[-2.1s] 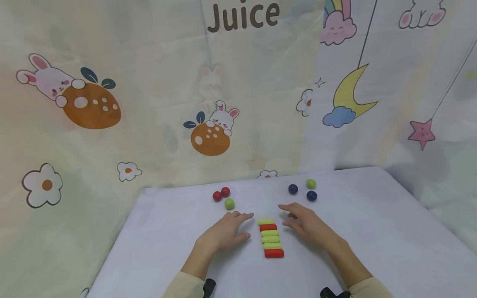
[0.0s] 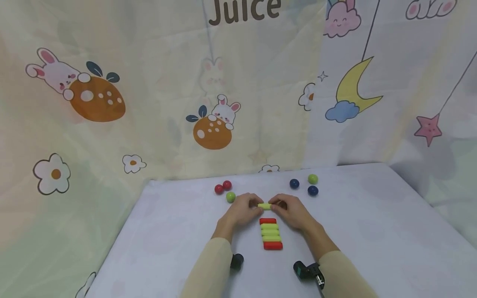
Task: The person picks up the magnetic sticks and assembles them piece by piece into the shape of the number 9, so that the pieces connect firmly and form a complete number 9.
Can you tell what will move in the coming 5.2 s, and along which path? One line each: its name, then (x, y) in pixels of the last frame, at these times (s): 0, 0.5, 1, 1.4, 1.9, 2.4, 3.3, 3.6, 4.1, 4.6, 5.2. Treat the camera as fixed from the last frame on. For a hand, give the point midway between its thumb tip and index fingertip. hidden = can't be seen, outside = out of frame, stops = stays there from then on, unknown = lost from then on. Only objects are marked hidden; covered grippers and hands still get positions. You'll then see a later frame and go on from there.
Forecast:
dark blue magnetic ball: (313, 190) (313, 190) (313, 190) (313, 190) (313, 190) (312, 191) (298, 198) (290, 200) (281, 202) stops
right hand: (272, 207) (272, 207) (274, 205) (290, 195) (302, 192) (308, 192) (299, 199) (291, 201) (281, 204) stops

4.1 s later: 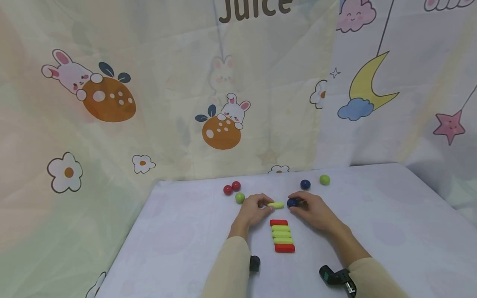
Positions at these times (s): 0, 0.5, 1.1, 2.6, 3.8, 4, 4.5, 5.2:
red magnetic ball: (227, 190) (227, 190) (227, 190) (227, 190) (228, 191) (226, 193) (222, 193) (245, 199)
left hand: (275, 207) (275, 206) (274, 207) (233, 187) (228, 193) (229, 194) (226, 193) (249, 201)

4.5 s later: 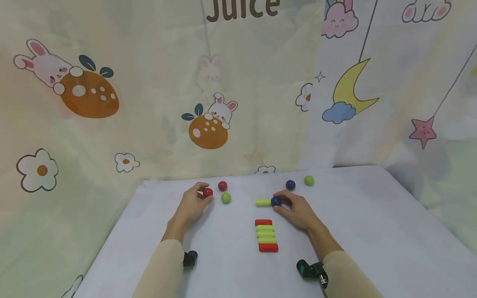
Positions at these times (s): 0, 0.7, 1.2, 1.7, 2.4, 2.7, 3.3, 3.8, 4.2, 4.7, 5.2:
red magnetic ball: (208, 193) (231, 199) (243, 202) (247, 202) (250, 202) (249, 202) (250, 202) hidden hidden hidden hidden
left hand: (212, 193) (235, 201) (246, 204) (251, 204) (253, 205) (253, 204) (260, 207) (270, 219) (271, 223) (267, 221) (265, 218)

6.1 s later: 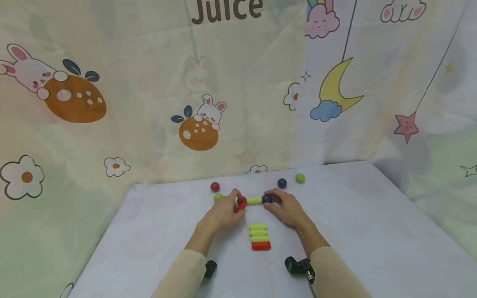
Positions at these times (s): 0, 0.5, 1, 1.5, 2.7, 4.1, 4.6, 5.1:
left hand: (245, 207) (244, 207) (246, 204) (245, 208) (244, 208) (246, 206) (245, 206) (238, 196)
right hand: (266, 200) (266, 200) (266, 201) (267, 201) (267, 199) (268, 198) (274, 194) (269, 199)

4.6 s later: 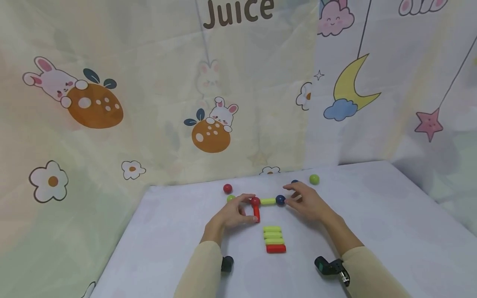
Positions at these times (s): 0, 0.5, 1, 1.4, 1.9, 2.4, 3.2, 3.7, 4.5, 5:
red magnetic ball: (227, 189) (227, 189) (227, 189) (228, 189) (225, 189) (216, 194) (225, 207) (239, 218) (248, 223) (252, 220)
left hand: (258, 208) (251, 198) (232, 187) (226, 191) (225, 193) (220, 197) (230, 210) (244, 219) (253, 222) (256, 216)
right hand: (287, 196) (282, 201) (281, 202) (281, 202) (281, 202) (281, 203) (271, 199) (261, 204) (256, 212) (256, 210)

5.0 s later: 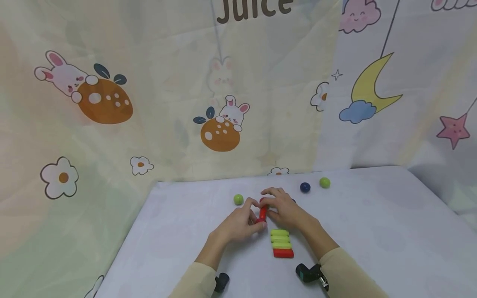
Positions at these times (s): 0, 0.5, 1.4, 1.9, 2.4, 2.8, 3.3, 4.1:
dark blue magnetic ball: (294, 202) (294, 202) (287, 200) stops
right hand: (264, 212) (277, 204) (286, 201) stops

